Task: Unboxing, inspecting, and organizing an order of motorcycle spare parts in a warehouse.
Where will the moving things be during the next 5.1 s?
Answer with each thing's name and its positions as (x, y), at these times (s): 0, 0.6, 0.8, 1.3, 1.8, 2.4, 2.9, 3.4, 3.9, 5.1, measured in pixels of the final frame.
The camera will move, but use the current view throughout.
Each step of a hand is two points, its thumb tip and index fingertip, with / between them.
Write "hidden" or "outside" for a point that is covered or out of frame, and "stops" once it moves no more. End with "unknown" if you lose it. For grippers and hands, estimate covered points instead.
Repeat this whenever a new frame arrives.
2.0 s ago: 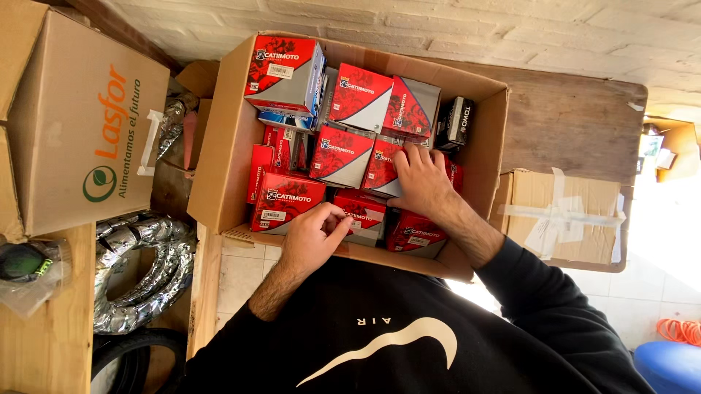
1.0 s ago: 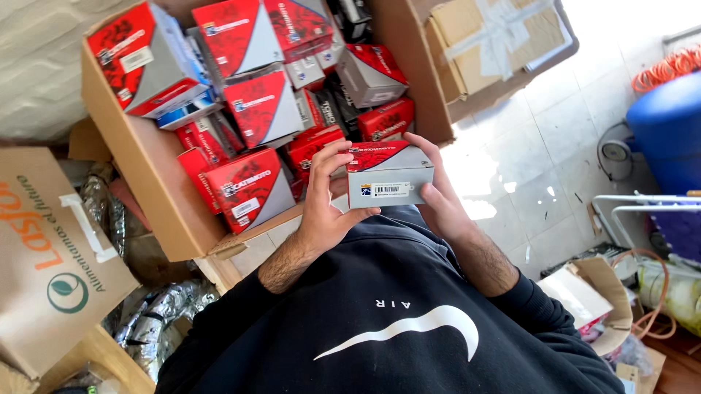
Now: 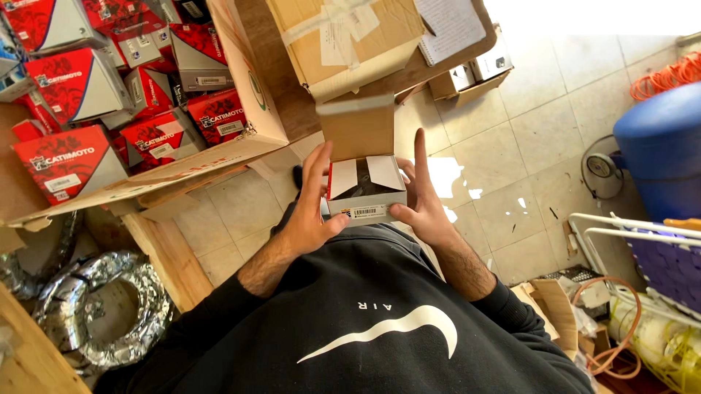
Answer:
small red and grey Catimoto box: (365, 188) (349, 73) (340, 45) (352, 11) (356, 8) (339, 15) (330, 7) outside stops
round black stator with coils and wires: (364, 182) (340, 77) (342, 47) (350, 16) (349, 27) (352, 44) outside (383, 11) (394, 7) (299, 14)
translucent plastic bag: (364, 182) (340, 77) (342, 47) (350, 16) (349, 27) (352, 44) outside (378, 3) outside outside
left hand: (349, 215)/(337, 151) (338, 97)/(326, 35) (317, 63)/(309, 7) (317, 38)/outside (373, 49)/outside (364, 59)/outside (348, 51)/outside outside outside (295, 23)/(297, 15)
right hand: (390, 210)/(412, 134) (348, 117)/(364, 40) (354, 70)/(365, 2) (387, 5)/outside (366, 49)/(341, 11) (374, 68)/(340, 27) outside outside (408, 9)/outside outside

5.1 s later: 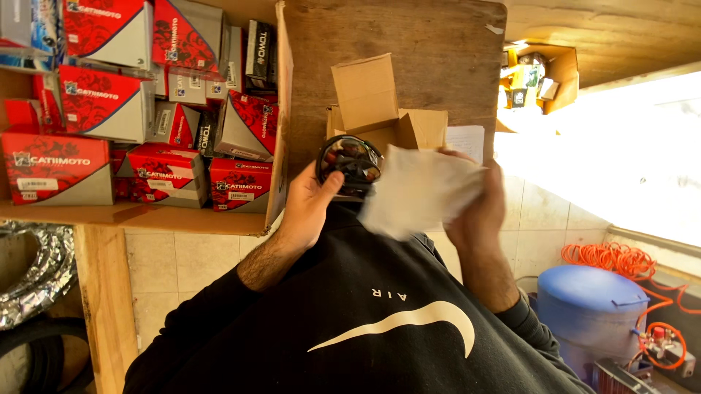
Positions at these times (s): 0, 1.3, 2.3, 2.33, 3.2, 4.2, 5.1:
round black stator with coils and wires: (350, 165) (363, 170) (383, 186) (383, 186) (381, 177) (382, 187) (375, 179)
translucent plastic bag: (416, 192) (435, 236) (429, 231) (429, 231) (435, 240) (429, 243) (437, 245)
left hand: (345, 173)/(349, 162) (359, 174)/(363, 150) (370, 178)/(374, 163) (370, 178)/(374, 163) (365, 180)/(365, 159) (389, 189)/(378, 166) (364, 173)/(368, 155)
right hand: (477, 163)/(463, 172) (409, 178)/(399, 166) (408, 175)/(404, 165) (408, 174)/(404, 165) (409, 178)/(418, 176) (397, 185)/(403, 181) (426, 182)/(418, 181)

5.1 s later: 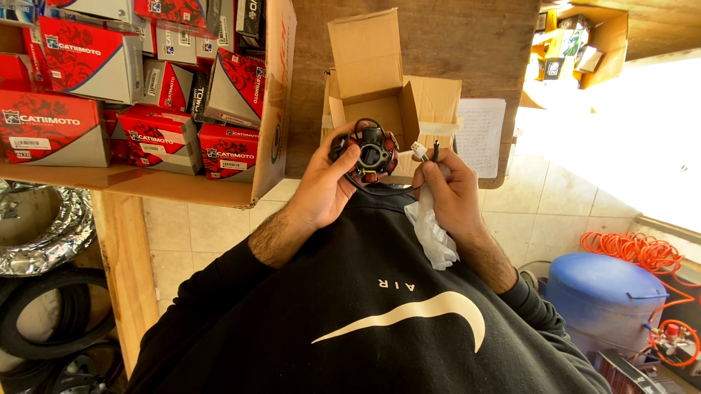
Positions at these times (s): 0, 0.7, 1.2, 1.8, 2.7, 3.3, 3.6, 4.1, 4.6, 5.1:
round black stator with coils and wires: (370, 154) (378, 178) (379, 171) (353, 190) (371, 262) (387, 307) (364, 303) (337, 347) (307, 376) outside
translucent plastic bag: (432, 230) (425, 223) (431, 226) (439, 187) (443, 238) (411, 265) (370, 256) (320, 303) (258, 349) (263, 393)
left hand: (356, 147)/(364, 128) (380, 175)/(385, 147) (372, 158)/(372, 141) (350, 174)/(365, 160) (367, 258)/(383, 238) (390, 305)/(380, 283) (368, 307)/(353, 279) (334, 357)/(323, 331) outside/(262, 374) (256, 373)/(241, 368)
right hand: (426, 161)/(417, 159) (408, 160)/(406, 150) (384, 210)/(409, 129) (502, 130)/(480, 110) (502, 192)/(479, 204) (481, 266)/(444, 222) (409, 295)/(424, 287) (340, 350)/(347, 304) (307, 380)/(300, 351) outside

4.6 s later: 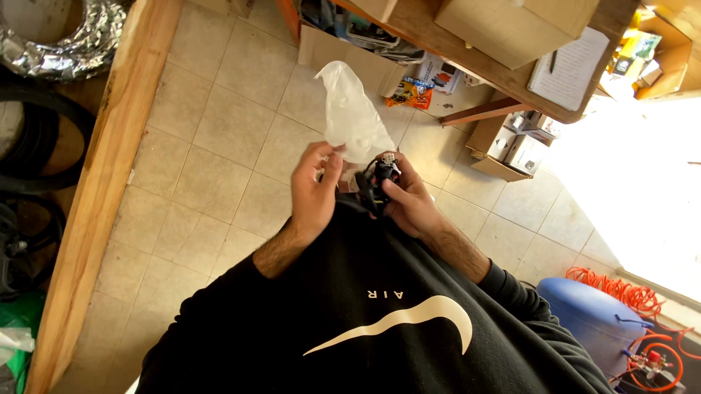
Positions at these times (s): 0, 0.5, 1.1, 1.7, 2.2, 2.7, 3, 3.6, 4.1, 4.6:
round black stator with coils and wires: (378, 184) (348, 223) (352, 185) (351, 149) (348, 128) (346, 122) (351, 114) (330, 102) (322, 110) (329, 115)
translucent plastic bag: (353, 115) (336, 170) (326, 141) (329, 100) (313, 90) (317, 105) (327, 95) (325, 94) (330, 114) (341, 119)
left hand: (341, 158)/(344, 147) (314, 173)/(306, 153) (335, 179)/(331, 181) (311, 158)/(313, 157) (311, 133)/(309, 133) (332, 148)/(333, 148) (325, 149)/(324, 150) (334, 150)/(336, 148) (349, 162)/(349, 159) (307, 145)/(310, 150)
right hand: (382, 182)/(378, 157) (353, 218)/(338, 200) (336, 171)/(344, 161) (352, 151)/(362, 117) (339, 153)/(366, 89) (336, 148)/(352, 102) (338, 133)/(372, 91) (321, 126)/(333, 97) (308, 129)/(316, 94) (312, 144)/(324, 108)

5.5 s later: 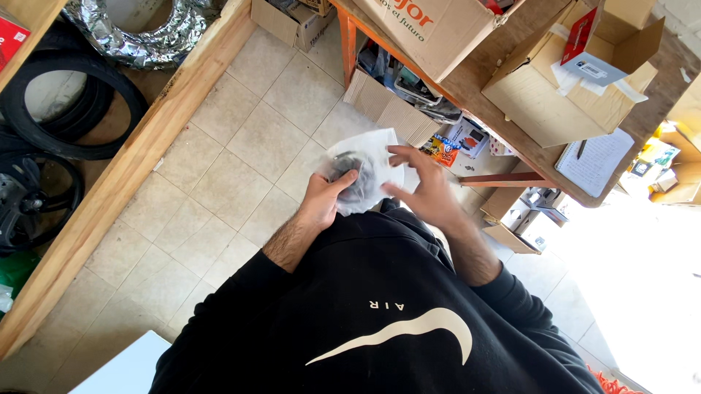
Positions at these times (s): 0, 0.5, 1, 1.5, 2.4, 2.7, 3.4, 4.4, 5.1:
small red and grey Catimoto box: (605, 51) (605, 51) (605, 51) (605, 51) (605, 51) (605, 51) (607, 37) (614, 38) (627, 29)
round black stator with coils and wires: (353, 178) (347, 186) (358, 205) (383, 181) (508, 153) (554, 144) (652, 21) (614, 44) hidden
translucent plastic bag: (364, 167) (358, 176) (358, 205) (383, 181) (508, 153) (554, 144) (652, 21) (614, 44) hidden
left hand: (362, 173)/(356, 165) (345, 166)/(344, 162) (340, 168)/(359, 174) (352, 160)/(366, 162) (510, 150)/(504, 139) (538, 135)/(539, 147) (580, 54)/(559, 31) (590, 47)/(598, 33) (581, 30)/(613, 26)
right hand: (386, 180)/(384, 152) (390, 209)/(399, 181) (354, 208)/(361, 171) (382, 184)/(383, 167) (566, 147)/(527, 144) (569, 142)/(594, 121) (644, 18)/outside (655, 42)/(658, 46) (616, 78)/(639, 52)

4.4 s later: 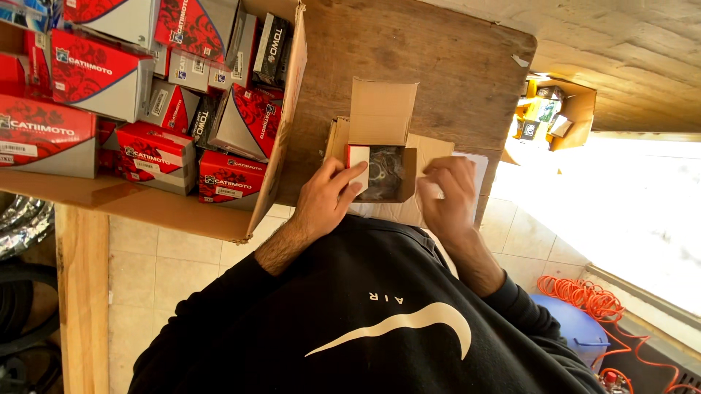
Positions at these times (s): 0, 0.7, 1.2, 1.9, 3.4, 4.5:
small red and grey Catimoto box: (378, 173) (377, 176) (375, 174) (381, 213) outside outside
left hand: (361, 188)/(365, 164) (340, 184)/(364, 179) (360, 197)/(343, 150) (347, 211)/(363, 181) outside outside
right hand: (411, 178)/(414, 183) (392, 221)/(402, 187) (390, 208)/(398, 179) (386, 254)/(420, 185) outside outside

